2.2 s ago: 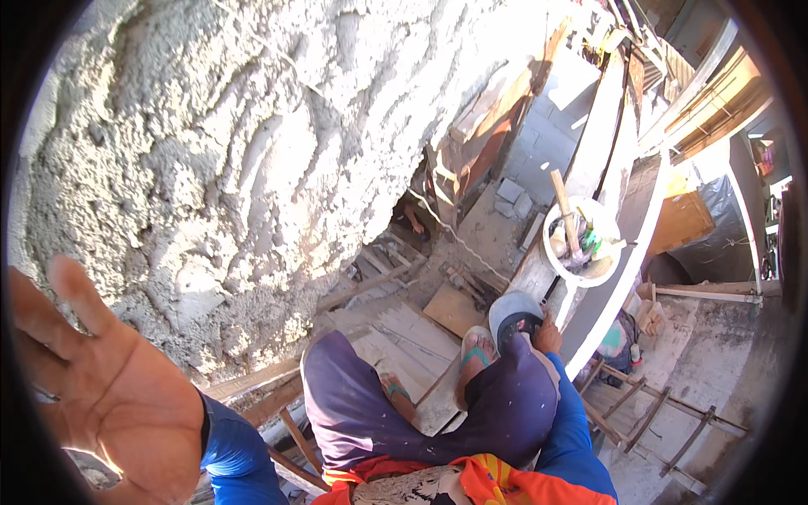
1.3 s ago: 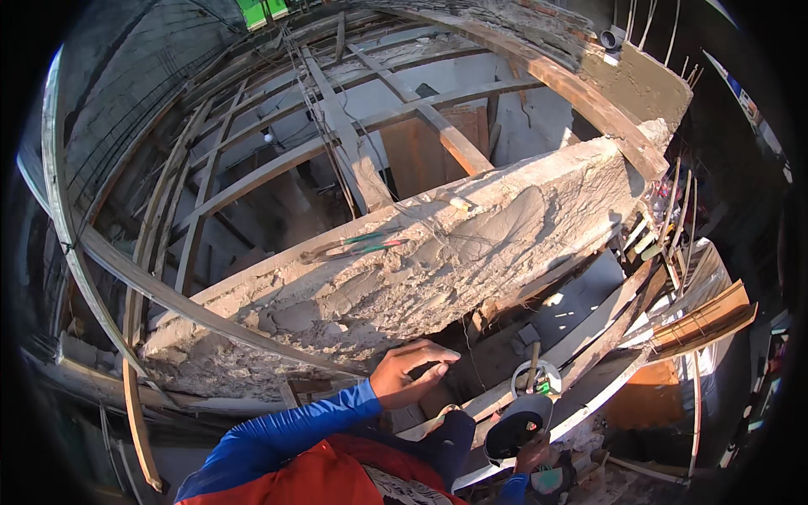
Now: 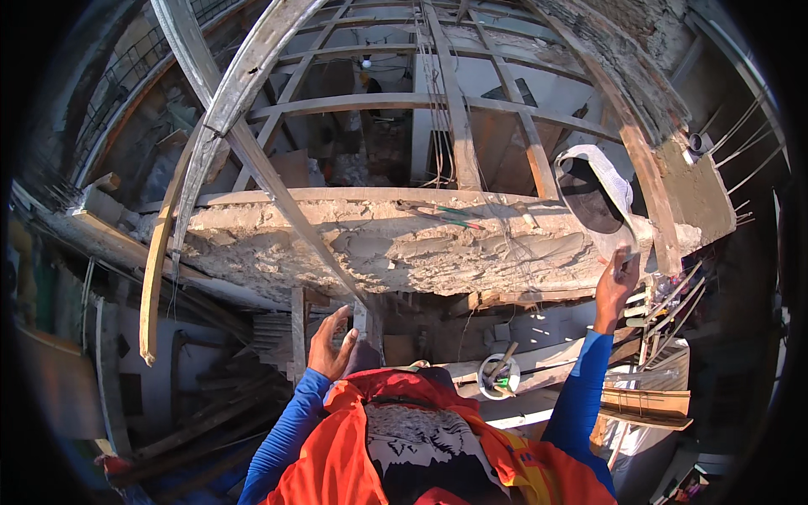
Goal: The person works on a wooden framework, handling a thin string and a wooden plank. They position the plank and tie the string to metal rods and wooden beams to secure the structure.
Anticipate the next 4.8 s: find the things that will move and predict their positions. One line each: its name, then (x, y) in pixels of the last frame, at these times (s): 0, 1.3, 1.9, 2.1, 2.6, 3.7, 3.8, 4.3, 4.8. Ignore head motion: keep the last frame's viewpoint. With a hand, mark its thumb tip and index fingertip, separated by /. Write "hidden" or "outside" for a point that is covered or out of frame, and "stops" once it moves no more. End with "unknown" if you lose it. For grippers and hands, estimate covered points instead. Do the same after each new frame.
white baseball cap: (593, 196) (571, 203) stops
string line with wooden spool and red plumb bob: hidden hidden (544, 196) (546, 230) (493, 314) (484, 329) (469, 328) (507, 376) (519, 368)
left hand: (357, 333)/(346, 309) (350, 352)/(348, 342) (384, 337)/(384, 323) (433, 313)/(438, 295) (486, 326)/(496, 305) (467, 331)/(474, 324) (471, 327)/(475, 323) (505, 355)/(513, 348) (515, 365)/(517, 358)
right hand: (621, 246)/(624, 240) (540, 226)/(539, 209) (552, 213)/(555, 199) (560, 244)/(555, 226) (506, 323)/(509, 310) (488, 332)/(490, 340) (485, 344)/(484, 352) (524, 368)/(522, 361) (520, 392)/(517, 393)

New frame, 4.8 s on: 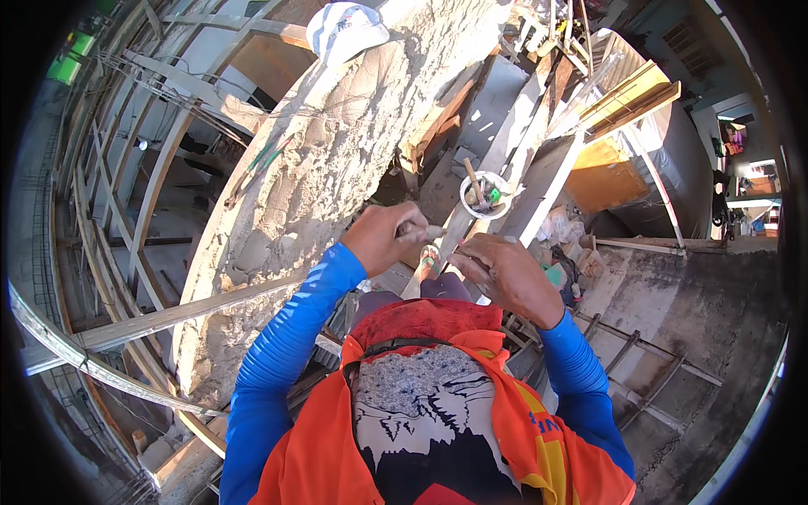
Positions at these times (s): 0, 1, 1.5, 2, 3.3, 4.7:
string line with wooden spool and red plumb bob: (432, 234) (300, 290) (304, 308) (239, 356) (310, 370) (205, 442)
left hand: (426, 234)/(423, 223) (296, 288)/(294, 281) (272, 340)/(274, 328) (246, 375)/(245, 368) (316, 365)/(304, 371) (323, 434)/(331, 427)
right hand: (458, 255)/(463, 252) (308, 250)/(305, 235) (273, 283)/(272, 268) (287, 338)/(288, 324) (319, 361)/(286, 367) unknown

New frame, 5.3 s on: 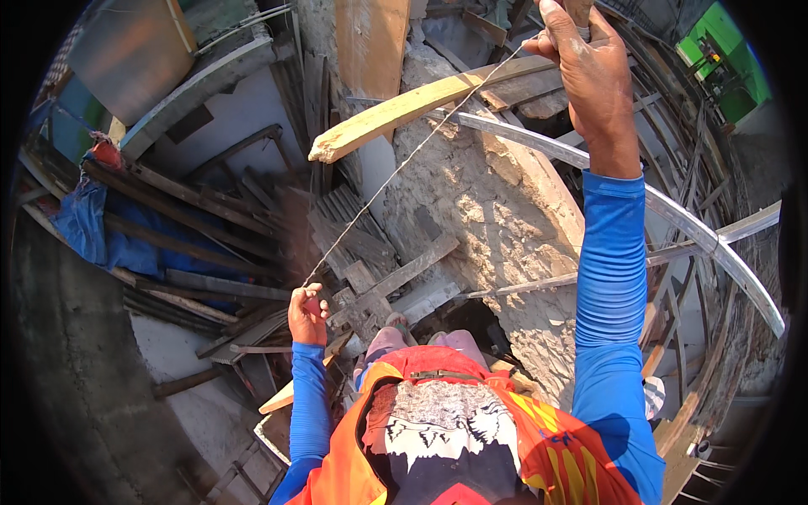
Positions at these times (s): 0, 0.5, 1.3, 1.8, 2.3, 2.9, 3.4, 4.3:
string line with wooden spool and red plumb bob: (410, 158) (370, 253) (383, 169) (371, 118) (359, 151) (376, 140) (354, 185) (493, 128)
long pale wooden plank: (442, 92) (442, 92) (515, 55) (502, 43) (503, 54) (486, 56) (506, 70) (579, 54)
left hand: (299, 290)/(308, 294) (274, 246)/(289, 250) (319, 140)/(322, 148) (291, 112)/(293, 123) (259, 158)/(262, 161) (260, 164)/(260, 172) (230, 238)/(237, 246) (462, 61)/(456, 73)
right hand: outside (410, 191)/(410, 188) (432, 108)/(430, 110) (458, 73)/(441, 76) (432, 88)/(424, 91) (459, 89)/(444, 90) (421, 128)/(408, 128) (531, 108)/(517, 96)

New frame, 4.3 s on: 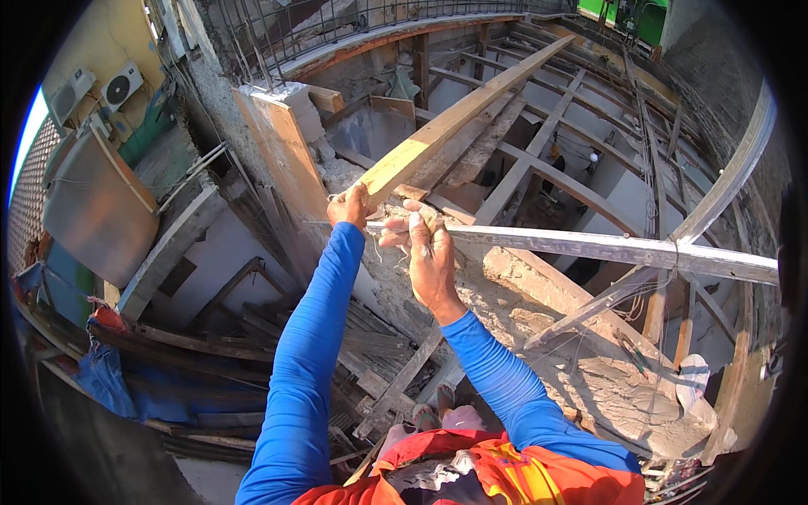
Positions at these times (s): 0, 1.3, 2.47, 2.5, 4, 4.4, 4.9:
string line with wooden spool and red plumb bob: (404, 240) (457, 337) (466, 338) (467, 338) (490, 337) (507, 304) (425, 323)
long pale wooden plank: (454, 116) (522, 119) (527, 133) stops
wide weathered wooden board: (461, 141) (461, 141) (473, 125) (472, 126) (487, 132) (477, 138) (477, 138)
left hand: (358, 180)/(360, 192) (480, 204)/(460, 185) (421, 204)/(399, 185) (420, 203)/(399, 185) (441, 215)/(422, 179) (422, 180)/(410, 183) (407, 322)/(425, 332)
right hand: (417, 217)/(404, 208) (447, 350)/(437, 346) (451, 343)/(442, 344) (453, 342)/(443, 344) (483, 335)/(472, 340) (512, 292)/(505, 294) (421, 318)/(426, 310)

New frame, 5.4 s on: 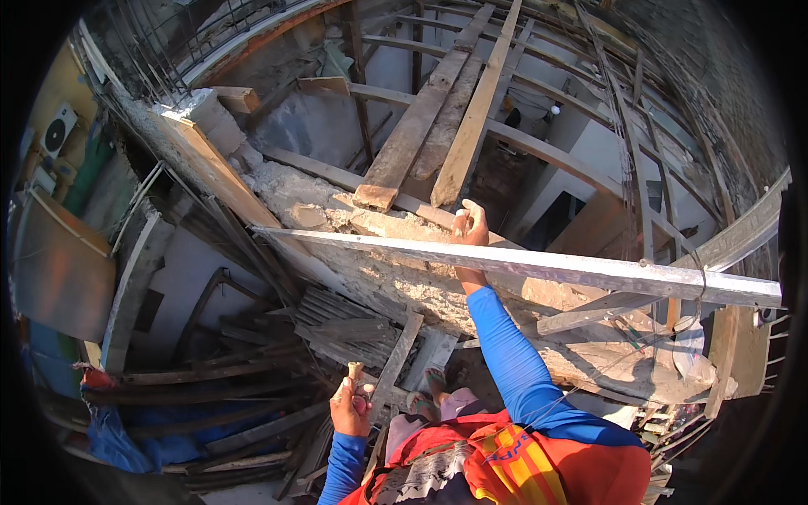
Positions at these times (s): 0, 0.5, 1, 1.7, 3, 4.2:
string line with wooden spool and red plumb bob: (356, 381) (346, 406) (346, 408) (351, 406) (350, 420) (373, 394)
long pale wooden plank: (482, 101) (494, 100) (550, 103) (513, 71) stops
wide weathered wooden board: (424, 107) (424, 107) (424, 107) (424, 107) (506, 131) (495, 103)
rough-edged weathered wooden board: (448, 117) (448, 117) (448, 117) (443, 119) (526, 137) (517, 174)
left hand: (345, 379)/(360, 373) (333, 406)/(348, 401) (335, 407)/(349, 402) (341, 405)/(354, 401) (340, 420)/(353, 414) (339, 406)/(364, 394)
right hand: (457, 212)/(466, 204) (450, 177)/(482, 172) (551, 214)/(570, 217) (409, 172)/(435, 165) (521, 192)/(534, 194) (385, 373)/(378, 361)

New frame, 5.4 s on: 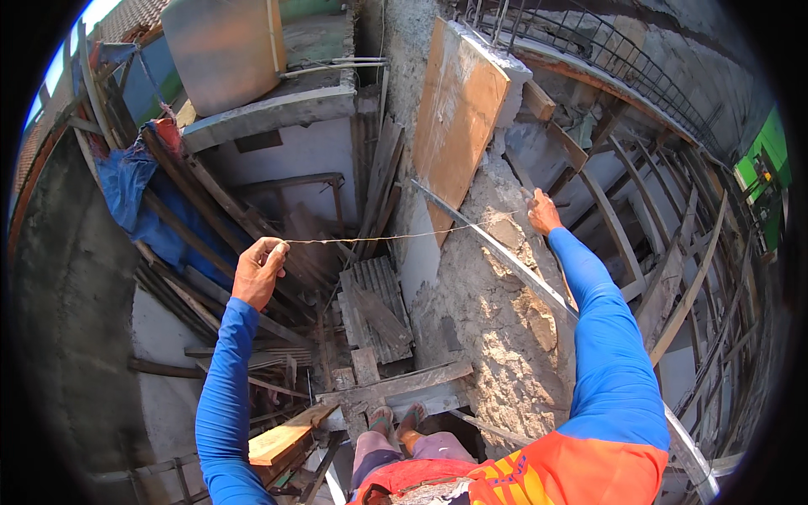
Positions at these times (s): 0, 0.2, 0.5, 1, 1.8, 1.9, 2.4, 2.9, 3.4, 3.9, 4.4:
string line with wooden spool and red plumb bob: (398, 236) (409, 207) (443, 155) (480, 21) (499, 27) (501, 29) (511, 34) (509, 34) (505, 33) (475, 70) (430, 130)
left hand: (284, 246)/(287, 250) (337, 145)/(335, 149) (420, 60)/(421, 52) (490, 26)/(483, 16) (501, 26)/(498, 23) (500, 24)/(499, 24) (510, 20)/(511, 31) (521, 37)/(507, 38) (512, 35)/(502, 33) (476, 3)/(471, 12) (411, 53)/(409, 52)
right hand: (528, 204)/(533, 200) (540, 220)/(543, 207) (534, 214)/(541, 204) (532, 226)/(540, 210) (530, 218)/(536, 213) (530, 220)/(536, 214) (529, 219)/(534, 213) (529, 220)/(534, 214) (528, 220)/(535, 214) (532, 218)/(537, 213) (534, 214)/(542, 207)

